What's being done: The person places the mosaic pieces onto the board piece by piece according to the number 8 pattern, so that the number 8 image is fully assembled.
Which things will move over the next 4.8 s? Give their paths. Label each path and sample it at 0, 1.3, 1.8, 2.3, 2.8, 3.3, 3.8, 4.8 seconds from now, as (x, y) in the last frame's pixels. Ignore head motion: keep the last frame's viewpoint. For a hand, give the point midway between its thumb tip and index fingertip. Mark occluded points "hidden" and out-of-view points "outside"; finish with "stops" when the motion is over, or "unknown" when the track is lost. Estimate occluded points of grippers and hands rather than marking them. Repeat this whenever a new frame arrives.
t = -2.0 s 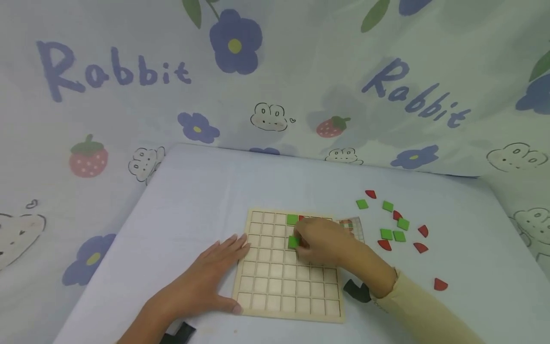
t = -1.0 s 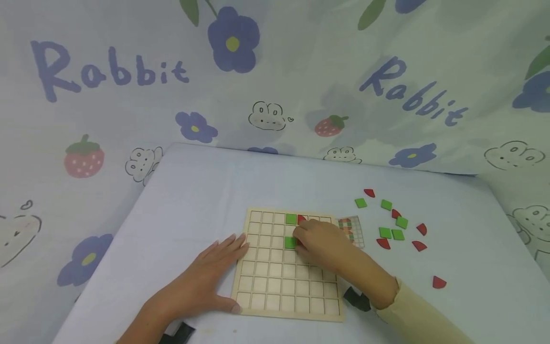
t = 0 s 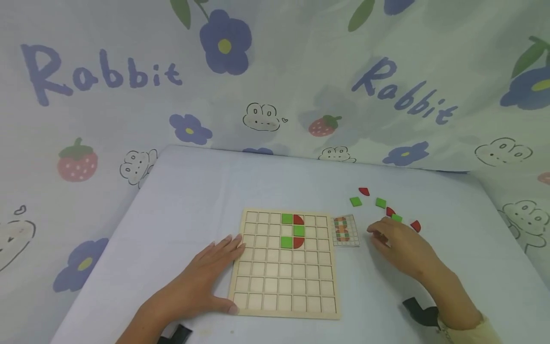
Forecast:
red quarter-circle tile: hidden hidden (378, 248) (359, 229) (308, 216) (278, 215) (275, 219) (275, 219)
right hand: (363, 241) (373, 252) (370, 245) (356, 230) (303, 215) (274, 212) (269, 217) (268, 218)

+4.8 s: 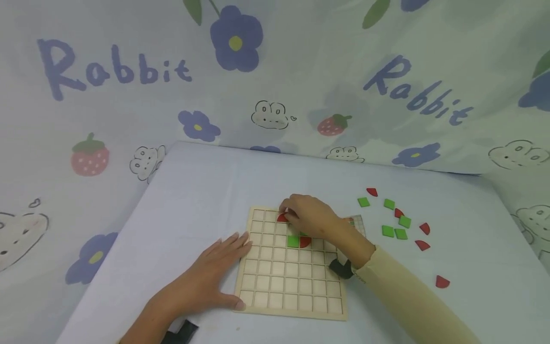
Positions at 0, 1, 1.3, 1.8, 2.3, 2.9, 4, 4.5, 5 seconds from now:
green square tile: (388, 231) (388, 231) (388, 231) (388, 231) (389, 234) (390, 235) (287, 226) (282, 227) (281, 229)
green square tile: (400, 233) (400, 233) (400, 233) (400, 233) (402, 237) (404, 240) (408, 246) stops
right hand: (275, 216) (346, 225) (369, 228) (382, 237) (384, 240) (385, 242) (283, 229) (275, 229) (276, 231)

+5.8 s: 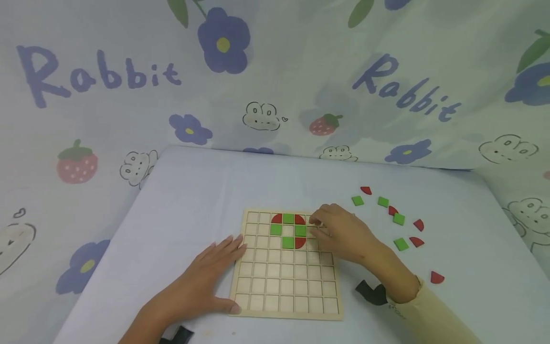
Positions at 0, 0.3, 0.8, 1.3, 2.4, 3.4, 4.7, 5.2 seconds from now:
red quarter-circle tile: (417, 242) (417, 242) (417, 242) (417, 242) (417, 241) (409, 241) (323, 233) (277, 239)
right hand: (302, 231) (335, 233) (383, 239) (407, 245) (412, 246) (408, 245) (318, 233) (273, 237)

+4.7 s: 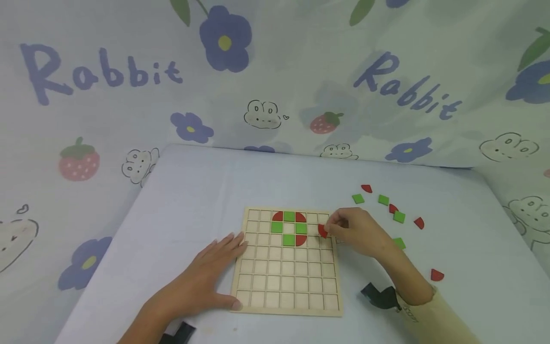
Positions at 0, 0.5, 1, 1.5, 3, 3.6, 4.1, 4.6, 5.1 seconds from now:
red quarter-circle tile: (323, 230) (278, 236) stops
right hand: (318, 231) (274, 234) (271, 240) (268, 241) (288, 244) (299, 244) (352, 243) (409, 253) (431, 282)

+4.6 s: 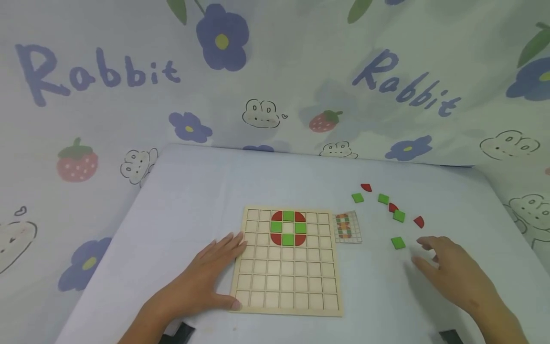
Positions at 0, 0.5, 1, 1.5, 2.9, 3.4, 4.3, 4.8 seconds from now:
red quarter-circle tile: (436, 273) (436, 273) (430, 268) (421, 267) (364, 248) (309, 249) (300, 254) (300, 254)
right hand: (409, 252) (431, 281) (419, 273) (411, 268) (359, 254) (307, 252) (295, 255) (298, 256)

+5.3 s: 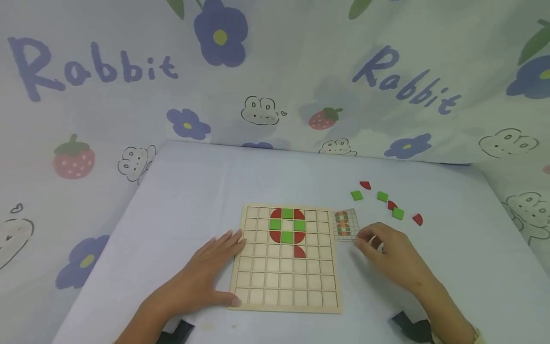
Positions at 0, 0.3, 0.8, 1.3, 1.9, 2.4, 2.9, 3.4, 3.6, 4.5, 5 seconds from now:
green square tile: (397, 239) (398, 238) (395, 238) (394, 238) (392, 239) (372, 234) (326, 243) (292, 251) (288, 250) stops
right hand: (349, 242) (384, 241) (393, 246) (392, 246) (390, 246) (368, 242) (321, 249) (288, 256) (285, 257) stops

